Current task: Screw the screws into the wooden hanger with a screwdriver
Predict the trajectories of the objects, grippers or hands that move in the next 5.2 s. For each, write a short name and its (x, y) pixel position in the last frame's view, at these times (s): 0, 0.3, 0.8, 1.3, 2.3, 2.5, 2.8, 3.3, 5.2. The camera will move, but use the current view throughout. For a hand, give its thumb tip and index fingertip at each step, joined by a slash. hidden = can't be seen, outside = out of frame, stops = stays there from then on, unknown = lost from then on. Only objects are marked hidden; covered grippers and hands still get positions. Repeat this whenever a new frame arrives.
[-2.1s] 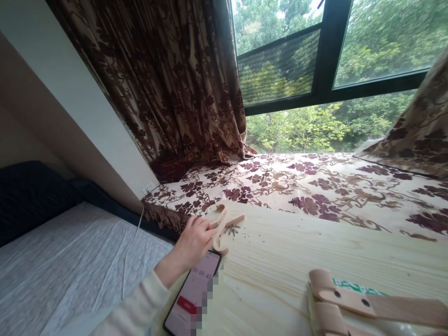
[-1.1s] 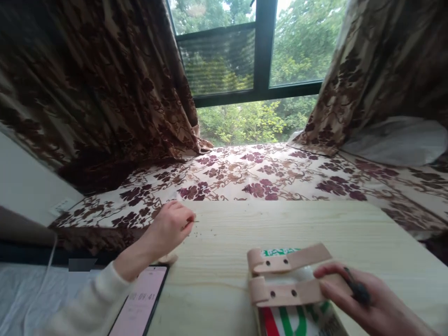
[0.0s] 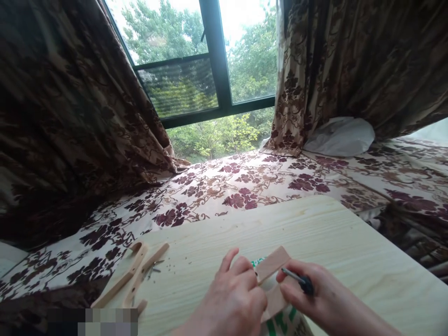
black-handled screwdriver: (300, 281) (299, 281) (306, 297) (308, 314) hidden hidden hidden hidden (269, 302)
left hand: (262, 307)/(263, 318) (267, 307)/(259, 318) (270, 311)/(262, 314) (270, 306)/(266, 320) (275, 302)/(267, 319) (275, 304)/(266, 316) (270, 302)/(266, 315) (269, 297)/(271, 309) (270, 296)/(268, 310)
right hand: (283, 286)/(278, 290) (285, 288)/(279, 293) (299, 304)/(283, 276) (337, 323)/(323, 331) (300, 314)/(301, 328) (298, 309)/(294, 315) (288, 304)/(285, 316) (273, 303)/(279, 313) (284, 297)/(287, 309)

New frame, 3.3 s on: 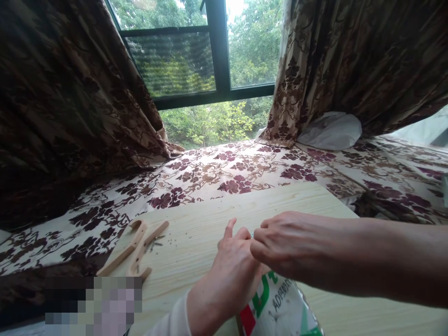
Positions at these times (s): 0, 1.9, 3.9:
left hand: (263, 259)/(263, 268) (263, 258)/(261, 269) (262, 248)/(256, 250)
right hand: (269, 258)/(273, 264) (278, 253)/(281, 261) (263, 249)/(269, 263)

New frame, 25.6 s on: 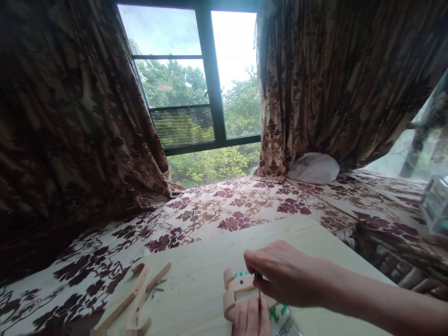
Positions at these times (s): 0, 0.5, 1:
right hand: (262, 280)/(255, 276) (265, 277)/(265, 280) (267, 279)/(271, 285)

